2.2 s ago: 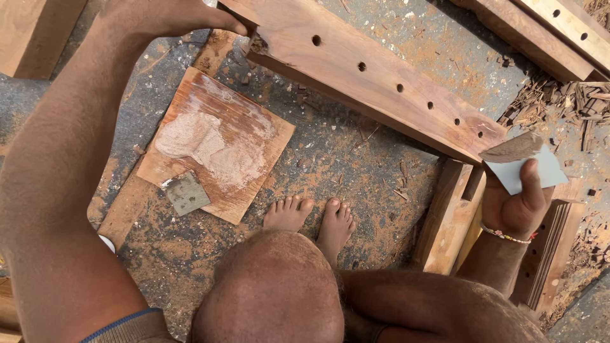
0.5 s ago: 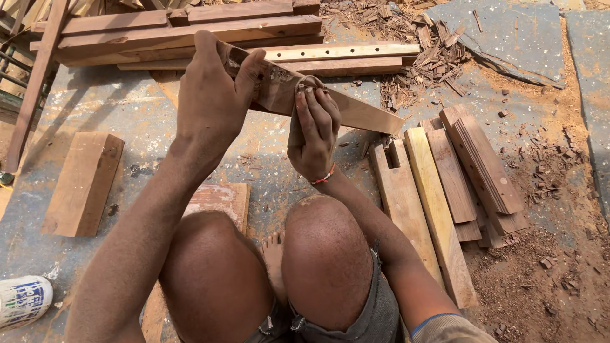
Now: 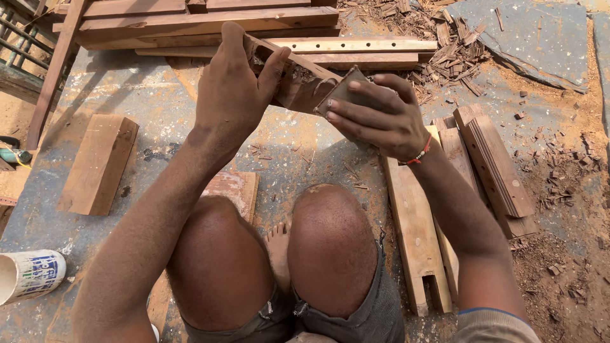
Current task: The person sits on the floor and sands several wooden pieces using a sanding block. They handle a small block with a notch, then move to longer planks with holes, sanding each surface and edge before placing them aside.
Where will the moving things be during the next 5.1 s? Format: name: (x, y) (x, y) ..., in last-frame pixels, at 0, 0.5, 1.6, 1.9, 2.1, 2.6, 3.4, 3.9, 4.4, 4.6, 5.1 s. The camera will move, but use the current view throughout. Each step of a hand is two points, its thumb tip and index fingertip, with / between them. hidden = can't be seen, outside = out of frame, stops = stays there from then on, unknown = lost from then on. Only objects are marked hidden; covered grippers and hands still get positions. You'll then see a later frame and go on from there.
reddish wooden plank with drilled holes: (305, 88) (326, 97) (323, 104) (319, 103) (321, 106) (327, 110) (305, 103) (334, 111) (334, 100) (330, 99) (319, 101)
flat metal putty scraper: (345, 95) (382, 114) (361, 117) (351, 128) (358, 120) (380, 114) (342, 112) (375, 143) (332, 121) (329, 121) (329, 138)
left hand: (284, 59)/(248, 55) (282, 65)/(245, 57) (274, 100)/(240, 77) (271, 99)/(237, 79) (276, 105)/(243, 81) (281, 114)/(248, 92) (283, 115)/(249, 91) (284, 110)/(251, 85) (280, 94)/(245, 79) (278, 95)/(242, 81) (278, 95)/(245, 85)
right hand: (336, 126)/(326, 121) (373, 119)/(365, 112) (358, 119)/(345, 107) (343, 131)/(333, 119) (349, 122)/(339, 111) (390, 120)/(374, 109) (351, 113)/(366, 128) (373, 142)/(364, 130) (314, 137)/(328, 123) (318, 136)/(320, 123) (334, 149)/(316, 152)

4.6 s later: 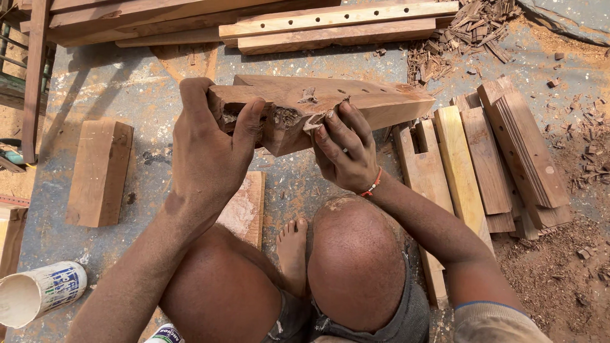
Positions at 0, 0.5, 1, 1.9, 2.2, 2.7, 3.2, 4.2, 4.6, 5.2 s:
reddish wooden plank with drilled holes: (319, 103) (308, 106) (312, 110) (320, 115) (316, 107) (328, 110) (295, 118) (307, 122) (289, 122) (300, 123)
flat metal putty scraper: (324, 121) (325, 142) (348, 119) (385, 122) (362, 135) (390, 82) (337, 111) (364, 139) (337, 143) (350, 138)
left hand: (259, 106)/(217, 95) (259, 107)/(221, 99) (259, 113)/(220, 98) (281, 127)/(236, 99) (287, 126)/(243, 98) (288, 133)/(238, 97) (283, 144)/(243, 115) (276, 134)/(244, 110) (279, 138)/(245, 114) (283, 124)/(252, 106)
right hand: (314, 138)/(313, 127) (333, 151)/(312, 160) (358, 144)/(336, 139) (383, 121)/(361, 102) (368, 134)/(340, 105) (392, 80)/(389, 86) (331, 121)/(339, 124) (366, 142)/(344, 130) (338, 153)/(319, 138) (348, 151)/(336, 162)

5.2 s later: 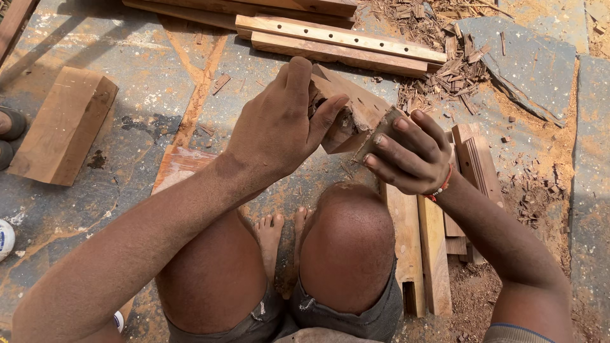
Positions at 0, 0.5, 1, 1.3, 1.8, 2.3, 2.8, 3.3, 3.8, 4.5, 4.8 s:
reddish wooden plank with drilled holes: (355, 110) (354, 102) (354, 104) (354, 109) (371, 113) (388, 114) (389, 116) (395, 118) (391, 125) (378, 124) (393, 124)
flat metal putty scraper: (379, 138) (374, 131) (389, 119) (393, 121) (411, 131) (414, 152) (420, 160) (386, 177) (446, 116) (407, 123) (438, 119)
left hand: (341, 106)/(309, 84) (341, 74)/(305, 57) (346, 104)/(315, 80) (337, 108)/(308, 85) (338, 95)/(306, 78) (349, 101)/(321, 75) (351, 98)/(335, 72) (366, 99)/(351, 80) (375, 114)/(358, 84) (369, 125)/(355, 87) (366, 118)/(351, 91)
right hand: (372, 151)/(365, 158) (368, 154)/(361, 146) (392, 125)/(384, 127) (396, 131)/(387, 132) (405, 129)/(403, 115) (411, 159)/(416, 134) (421, 166)/(418, 137) (383, 171)/(386, 153) (444, 147)/(438, 140) (410, 141)/(409, 139) (440, 130)/(435, 126)

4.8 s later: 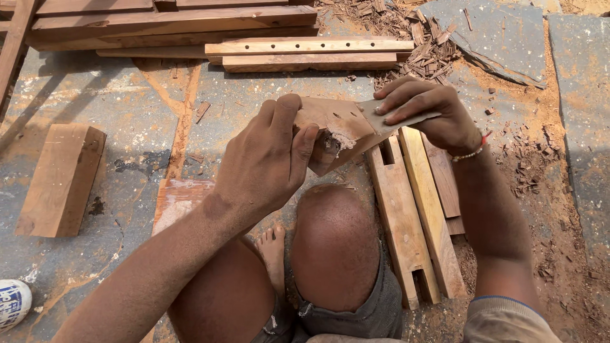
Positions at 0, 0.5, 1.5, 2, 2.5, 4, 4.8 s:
reddish wooden plank with drilled holes: (341, 129) (356, 125) (361, 127) (350, 118) (362, 129) (351, 120) (357, 126)
flat metal putty scraper: (391, 115) (378, 170) (393, 192) (375, 161) (425, 169) (379, 180) (388, 133)
left hand: (313, 129)/(298, 106) (327, 119)/(308, 105) (320, 116)/(304, 105) (331, 122)/(317, 106) (335, 119)/(322, 108) (342, 117)/(324, 107) (326, 127)/(299, 105)
right hand: (396, 124)/(389, 122) (371, 168)/(372, 144) (382, 185)/(378, 166) (381, 178)/(374, 152) (413, 162)/(417, 142) (392, 174)/(366, 151) (386, 145)/(390, 121)

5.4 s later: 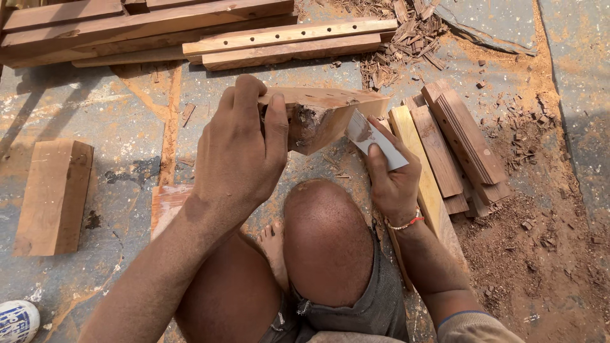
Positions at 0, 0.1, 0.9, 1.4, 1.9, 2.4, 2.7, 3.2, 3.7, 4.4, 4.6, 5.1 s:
reddish wooden plank with drilled holes: (326, 112) (328, 114) (325, 114) (311, 117) (320, 117) (309, 114) (322, 116) (312, 117) (320, 121) (325, 100) (275, 87) (259, 125)
flat metal putty scraper: (376, 140) (374, 138) (356, 153) (339, 117) (378, 80) (360, 115) (377, 104) (361, 119) (376, 119) (405, 103) (408, 116) (327, 108)
left hand: (277, 100)/(263, 101) (285, 102)/(271, 99) (286, 108)/(278, 106) (290, 100)/(286, 106) (308, 123)/(285, 111) (308, 139)/(281, 125) (303, 145)/(284, 126) (303, 153)/(279, 135) (298, 154)/(278, 136) (266, 123)/(244, 115) (171, 64)/(161, 83) (147, 128)/(147, 137)
right hand: (375, 148)/(375, 123) (371, 145)/(374, 121) (356, 159)/(355, 128) (339, 157)/(334, 140) (376, 88)/(359, 86) (374, 130)/(367, 130) (375, 111)/(359, 108) (363, 137)/(336, 133) (386, 137)/(362, 130) (397, 108)/(390, 103) (410, 120)/(407, 111) (324, 103)/(324, 103)

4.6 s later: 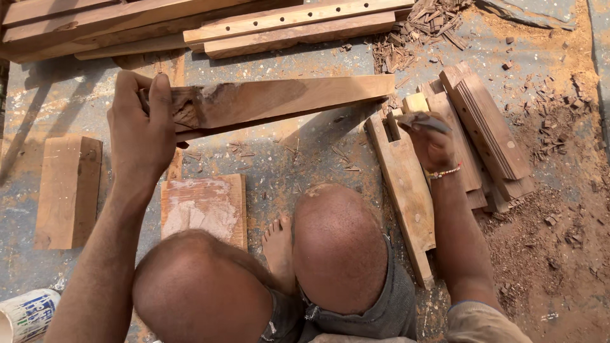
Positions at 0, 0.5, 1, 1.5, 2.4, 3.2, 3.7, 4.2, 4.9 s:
reddish wooden plank with drilled holes: (276, 98) (262, 130) (246, 137) (263, 137) (301, 139) (292, 112) (297, 109) (301, 112) (299, 116)
flat metal putty scraper: (421, 122) (334, 109) (273, 136) (348, 84) (383, 168) (386, 79) (395, 74) (406, 80) (385, 90)
left hand: (163, 81)/(154, 99) (147, 137)/(149, 144) (156, 141)/(159, 144) (154, 145)/(159, 152) (196, 155)/(191, 165) (284, 120)/(268, 95) (313, 120)/(297, 98) stops
right hand: (423, 127)/(421, 116) (332, 104)/(332, 103) (266, 133)/(272, 125) (354, 82)/(348, 80) (385, 164)/(380, 160) (390, 98)/(379, 83) (412, 81)/(394, 80) (418, 79)/(404, 79) (393, 89)/(386, 86)

